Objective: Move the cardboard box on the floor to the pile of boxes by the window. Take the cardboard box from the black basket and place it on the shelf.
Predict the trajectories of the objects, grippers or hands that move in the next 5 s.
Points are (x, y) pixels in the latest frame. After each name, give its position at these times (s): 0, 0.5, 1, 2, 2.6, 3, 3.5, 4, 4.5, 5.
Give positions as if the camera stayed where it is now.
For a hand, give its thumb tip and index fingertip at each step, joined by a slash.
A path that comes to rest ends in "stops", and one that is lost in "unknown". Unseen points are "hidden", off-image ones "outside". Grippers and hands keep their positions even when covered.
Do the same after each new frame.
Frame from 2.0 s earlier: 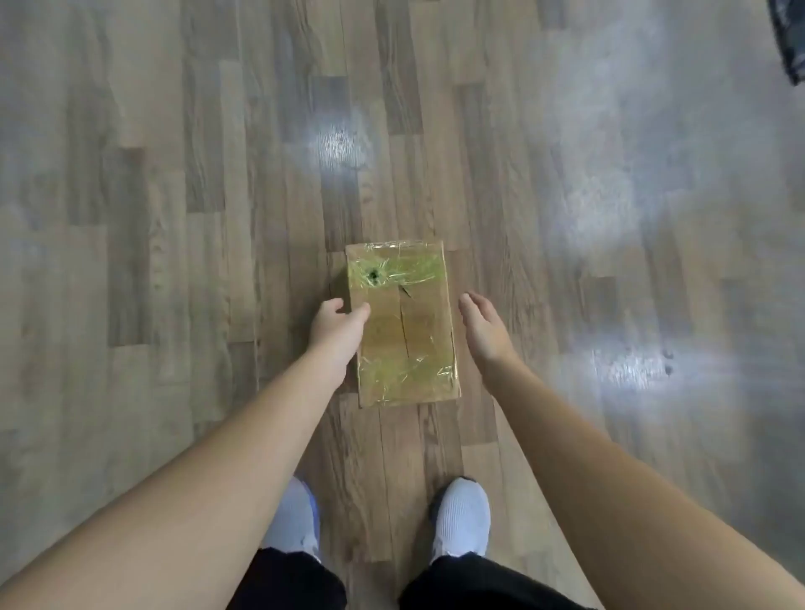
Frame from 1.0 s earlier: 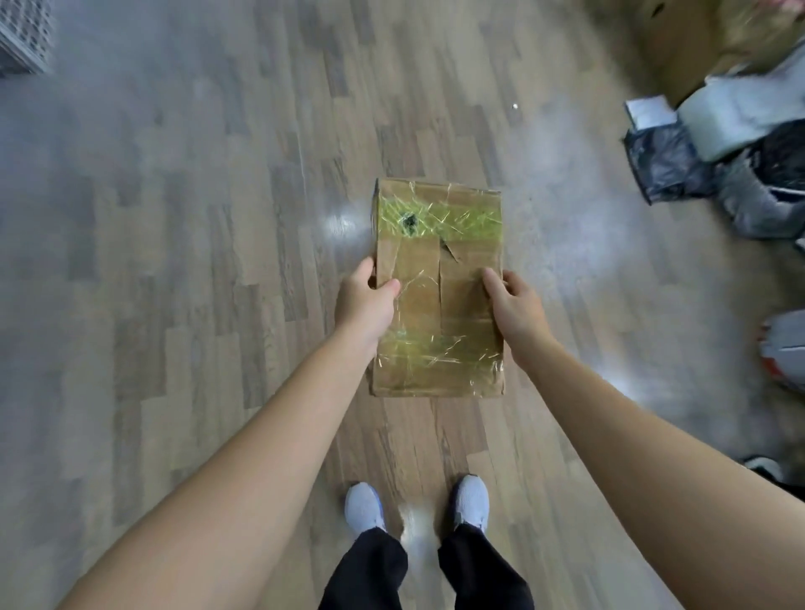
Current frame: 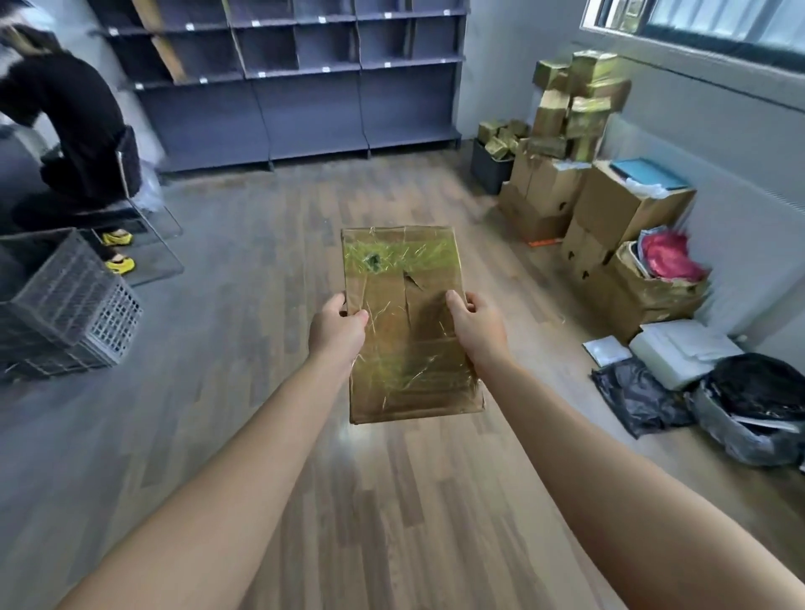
large cardboard box with yellow tape: (409, 323) (416, 179) (436, 114) (485, 55) (521, 58) (545, 70) (554, 89) (553, 97) (552, 90) (558, 90)
left hand: (360, 311)/(362, 303) (380, 172)/(380, 168) (412, 103)/(405, 101) (468, 47)/(462, 45) (506, 45)/(502, 46) (534, 55)/(535, 59) (546, 71)/(544, 77) (546, 74)/(542, 86) (544, 66)/(542, 75) (524, 49)/(525, 52)
right hand: (450, 288)/(449, 301) (445, 156)/(451, 163) (458, 95)/(464, 102) (500, 38)/(504, 43) (534, 40)/(533, 51) (559, 53)/(558, 62) (566, 69)/(569, 75) (562, 71)/(570, 72) (558, 63)/(565, 64) (534, 48)/(540, 49)

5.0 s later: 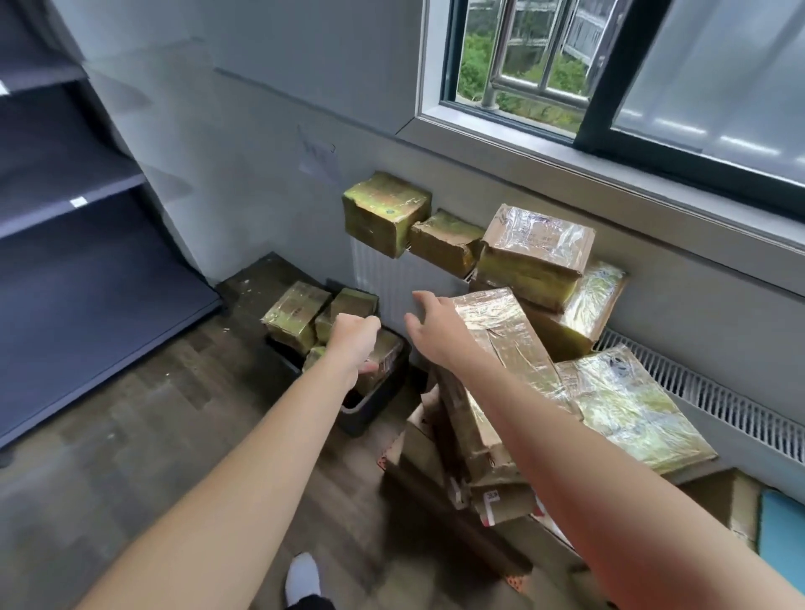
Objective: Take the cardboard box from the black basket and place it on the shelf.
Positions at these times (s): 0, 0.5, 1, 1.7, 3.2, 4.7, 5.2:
small taped cardboard box with pale label: (314, 360) (314, 360) (314, 360) (314, 360) (326, 323) (317, 301) (279, 264)
left hand: (372, 322)/(373, 319) (240, 264)/(245, 264) (252, 254)/(256, 254) (313, 316)/(313, 319) (319, 326)/(324, 307) (307, 279)/(314, 283) (267, 243)/(271, 247)
right hand: (407, 313)/(417, 291) (297, 267)/(315, 255) (298, 264)/(317, 259) (340, 339)/(350, 339) (329, 312)/(343, 314) (322, 291)/(336, 290) (283, 240)/(296, 243)

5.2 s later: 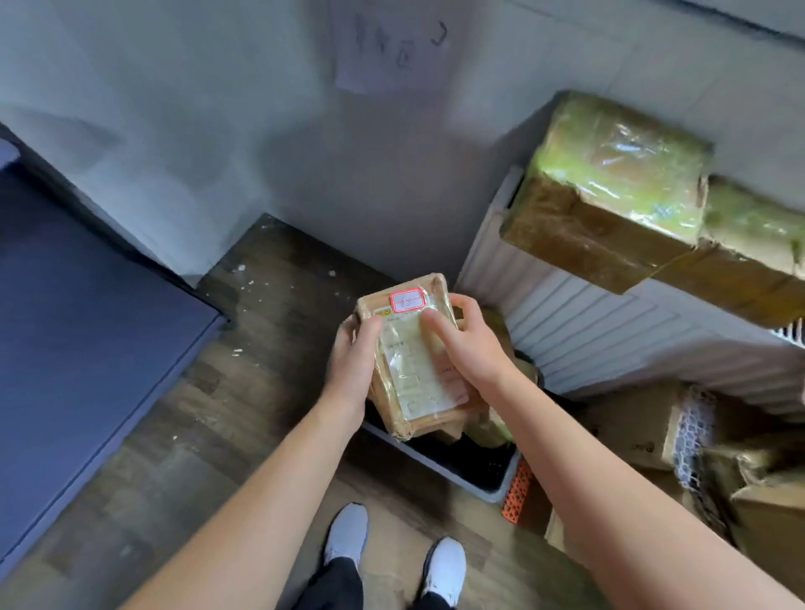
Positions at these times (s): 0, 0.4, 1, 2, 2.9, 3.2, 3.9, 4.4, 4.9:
small taped cardboard box with pale label: (415, 356) (141, 407) hidden hidden hidden hidden hidden hidden hidden
left hand: (385, 318)/(382, 314) (107, 301)/(97, 330) unknown
right hand: (423, 306)/(437, 297) (155, 262)/(215, 250) unknown

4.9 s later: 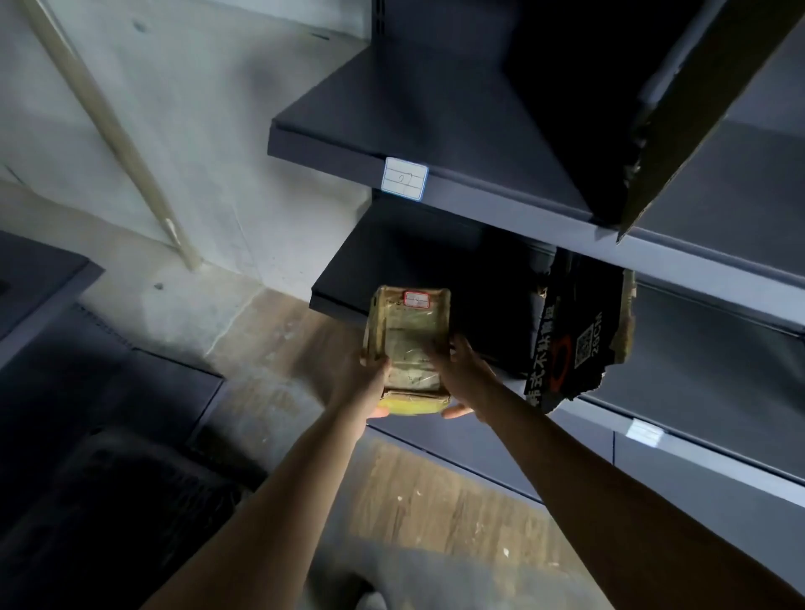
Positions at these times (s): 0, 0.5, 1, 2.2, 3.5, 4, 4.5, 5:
small taped cardboard box with pale label: (410, 348) (410, 292) (423, 255) outside hidden hidden hidden hidden
left hand: (387, 357)/(378, 354) (380, 322)/(387, 313) (394, 286)/(403, 278) outside unknown
right hand: (419, 338)/(435, 327) (420, 337)/(420, 320) (432, 302)/(427, 290) outside unknown

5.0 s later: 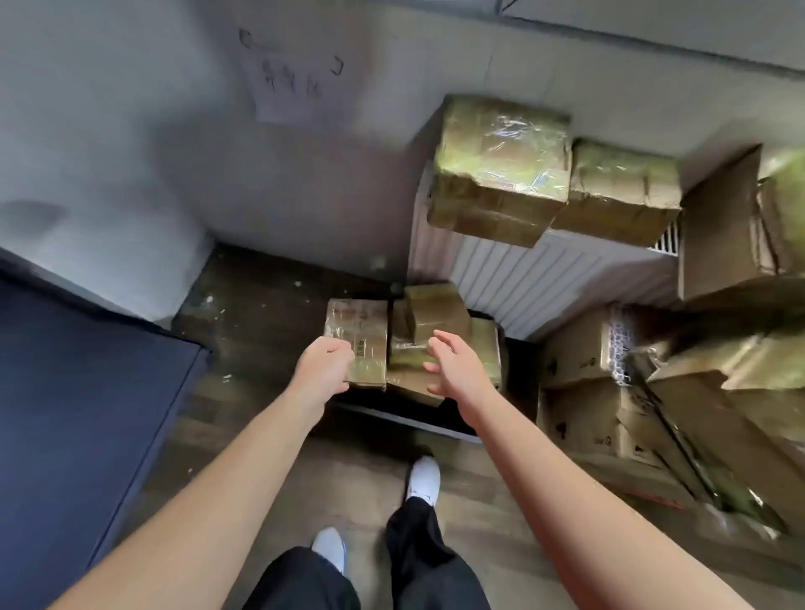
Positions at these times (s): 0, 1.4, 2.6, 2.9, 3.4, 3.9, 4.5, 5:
medium taped cardboard box with handwritten label: (357, 340) (346, 358) (325, 320) (325, 323) (312, 341) (325, 358) (264, 279) outside
left hand: (344, 354)/(351, 346) (296, 321)/(311, 347) (303, 360)/(291, 347) (308, 361)/(289, 338) (308, 326)/(307, 298) (301, 324)/(292, 332) (207, 286)/(209, 277) outside
right hand: (432, 337)/(429, 330) (372, 311)/(369, 327) (341, 321)/(345, 327) (349, 325)/(345, 325) (314, 320)/(308, 305) (315, 307)/(309, 288) (262, 255)/(279, 264) outside

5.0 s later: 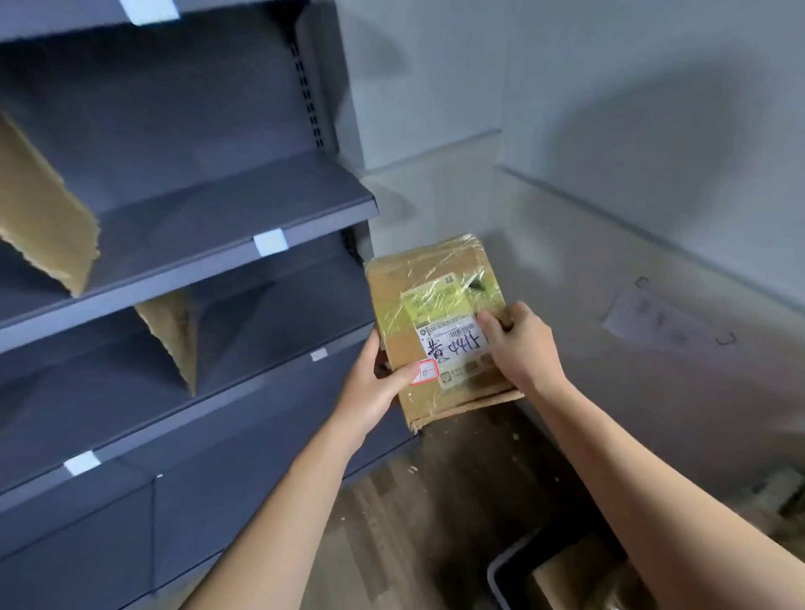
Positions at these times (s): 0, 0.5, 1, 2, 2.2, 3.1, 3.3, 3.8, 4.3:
medium taped cardboard box with handwritten label: (443, 330) (297, 356) (50, 434) outside outside outside outside outside outside
left hand: (421, 363)/(401, 318) (272, 416)/(242, 371) outside outside outside outside outside unknown
right hand: (482, 309)/(495, 323) (341, 304)/(364, 309) (112, 361)/(151, 373) outside outside outside outside outside outside

